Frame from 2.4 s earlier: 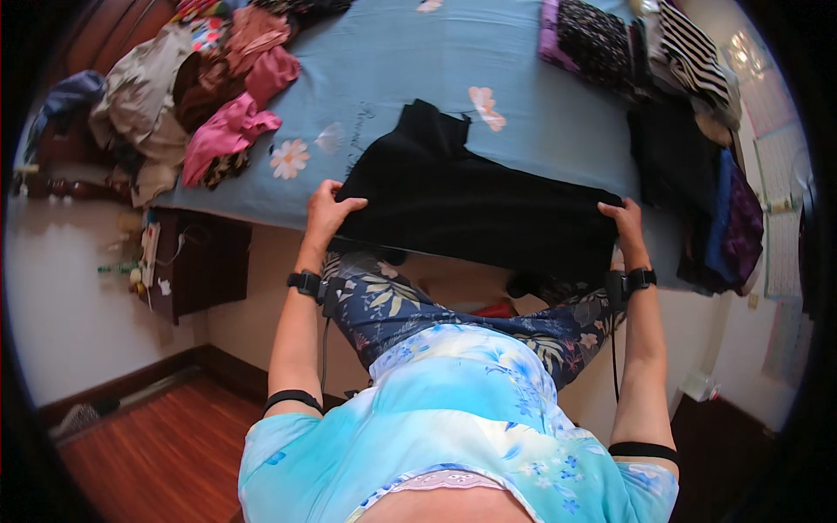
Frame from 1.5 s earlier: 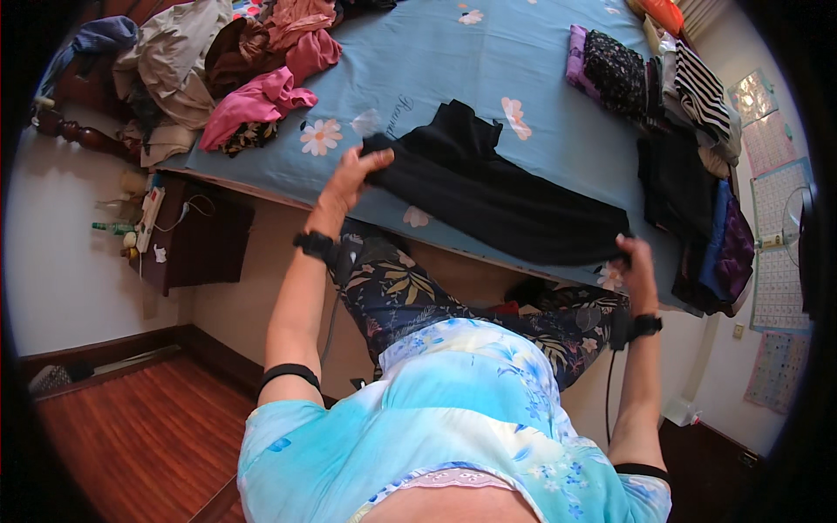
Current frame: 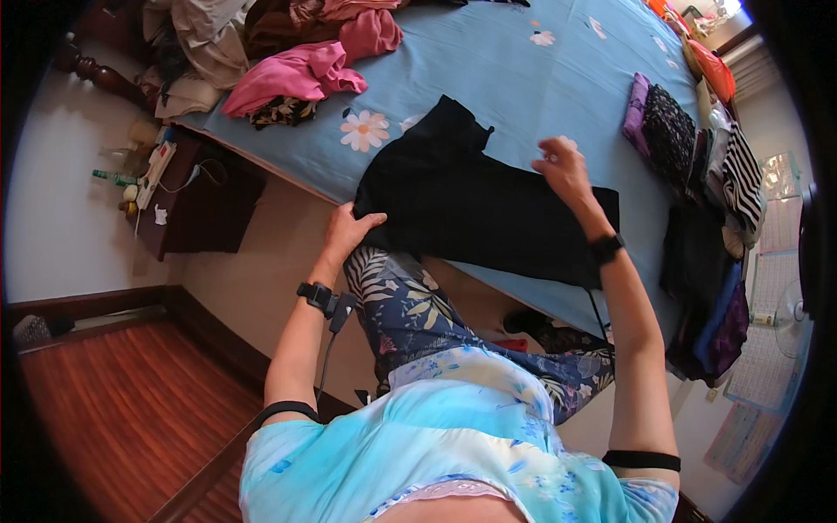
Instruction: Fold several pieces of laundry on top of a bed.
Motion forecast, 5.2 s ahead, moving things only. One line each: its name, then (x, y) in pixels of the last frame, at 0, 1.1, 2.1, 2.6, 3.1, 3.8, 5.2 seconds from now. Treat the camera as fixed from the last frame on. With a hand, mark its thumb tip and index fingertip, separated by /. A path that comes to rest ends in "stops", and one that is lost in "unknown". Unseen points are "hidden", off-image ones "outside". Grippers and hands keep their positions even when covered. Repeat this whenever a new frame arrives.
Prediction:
black short-sleeved top: (477, 207) (456, 200) (474, 213) (471, 209) (470, 208) (494, 217) (504, 215)
left hand: (380, 217)/(364, 211) (366, 168)/(347, 156) (404, 168)/(399, 174) (400, 171)/(390, 178) (401, 176)/(391, 184) (389, 153)/(397, 169) (433, 201)/(429, 164)
right hand: (535, 164)/(543, 145) (451, 104)/(453, 87) (479, 195)/(496, 188) (488, 175)/(497, 170) (447, 123)/(460, 101) (441, 220)/(435, 210) (444, 226)/(446, 190)

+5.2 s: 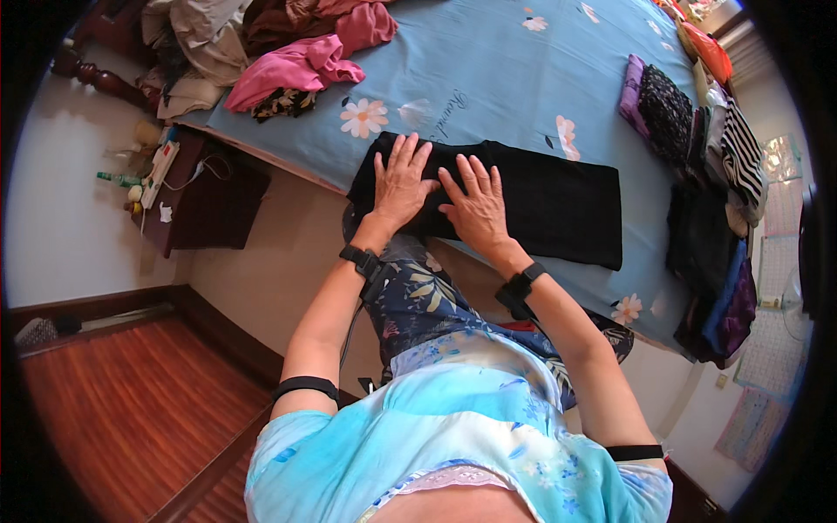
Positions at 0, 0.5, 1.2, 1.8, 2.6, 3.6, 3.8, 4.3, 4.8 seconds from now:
black short-sleeved top: (504, 194) (503, 195) (484, 193) (480, 193) (483, 193) (525, 206) (523, 199) (535, 202) (540, 203)
left hand: (432, 183)/(427, 146) (440, 191)/(438, 148) (361, 178)/(342, 172) (372, 187)/(350, 182) (394, 179)/(371, 180) (495, 168)/(500, 146) (490, 151)/(478, 147) (512, 211)/(524, 159) (434, 156)/(422, 153)
right hand: (445, 207)/(445, 171) (569, 215)/(590, 192) (601, 233)/(614, 230) (513, 212)/(518, 204) (490, 216)/(506, 210) (548, 215)/(554, 200) (549, 195)/(554, 183) (542, 200)/(563, 197) (548, 199)/(545, 185)

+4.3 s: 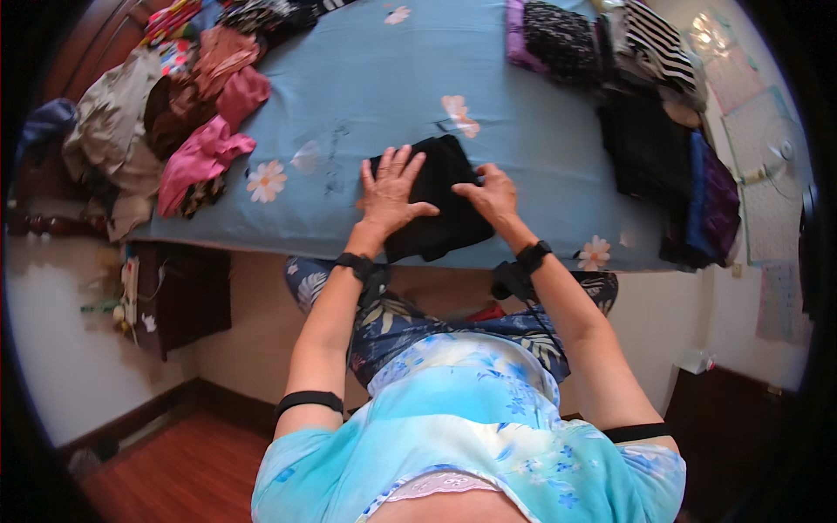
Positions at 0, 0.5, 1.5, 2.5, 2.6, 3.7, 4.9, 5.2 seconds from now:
black short-sleeved top: (438, 196) (459, 196) (654, 161) (651, 155) stops
bright pink top: (200, 157) (200, 157) (200, 157) (200, 157) (198, 159) (248, 177) (394, 211) (423, 197)
left hand: (431, 209)/(422, 155) (343, 189)/(333, 190) (353, 194)/(340, 196) (231, 182)/(220, 177) (232, 180)/(222, 175) (281, 210)/(273, 205) (339, 244)/(327, 246) (310, 170)/(305, 169)
right hand: (458, 185)/(482, 171) (458, 183)/(452, 171) (647, 176)/(643, 183) (448, 221)/(458, 209) (448, 220)/(459, 209) (438, 215)/(449, 204) (491, 213)/(492, 223) (519, 144)/(519, 157)

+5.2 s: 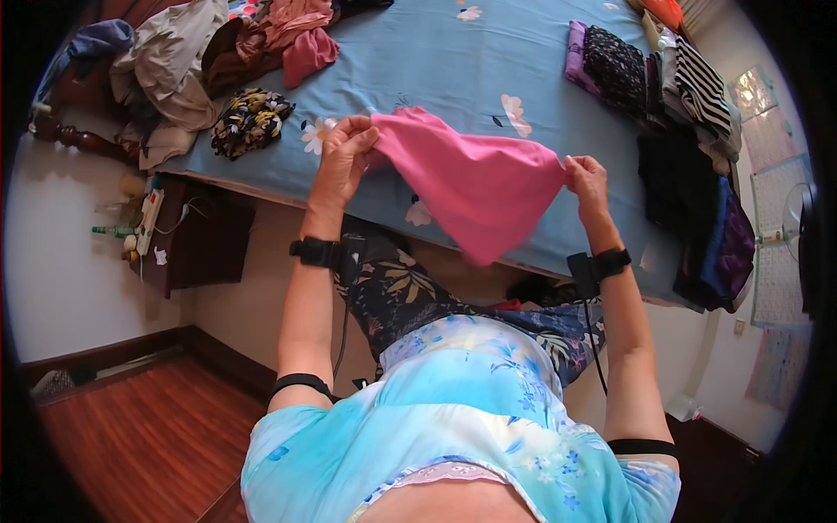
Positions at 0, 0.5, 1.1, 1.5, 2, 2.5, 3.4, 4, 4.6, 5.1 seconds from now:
bright pink top: (473, 180) (469, 182) (484, 172) (515, 159) (526, 180) (498, 167) (505, 84) (447, 155) stops
left hand: (375, 130)/(371, 128) (382, 160)/(375, 157) (386, 152)/(375, 159) (389, 108)/(383, 119) (432, 184)/(435, 138) (397, 150)/(401, 125) (179, 12)/(182, 1) (343, 153)/(337, 142) (324, 173)/(312, 175) (376, 181)/(360, 176)
right hand: (567, 154)/(565, 166) (479, 263)/(477, 272) (593, 198)/(594, 208) (650, 152)/(642, 165) (656, 143)/(650, 142) (620, 168)/(619, 138) unknown

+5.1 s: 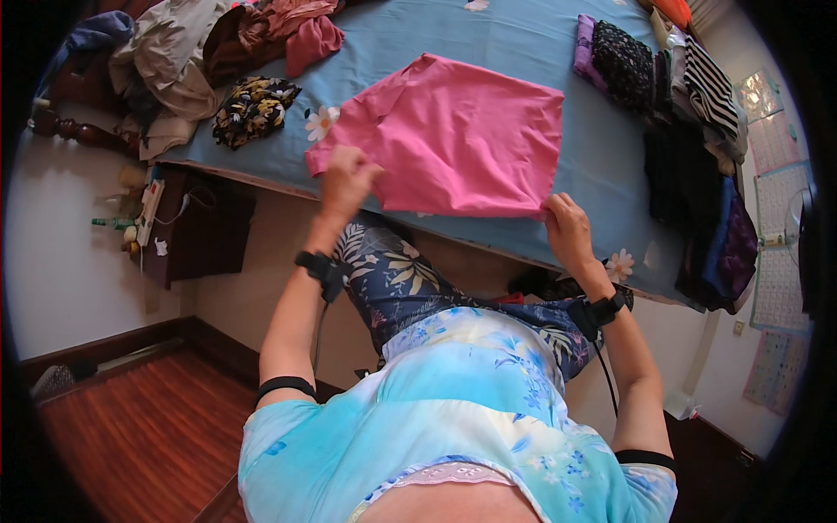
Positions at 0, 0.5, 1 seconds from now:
bright pink top: (451, 141) (451, 135) (490, 121)
left hand: (380, 170)/(363, 166) (375, 187)/(376, 183) (287, 62)/(292, 52)
right hand: (548, 212)/(547, 207) (562, 195)/(559, 192) (705, 90)/(690, 77)

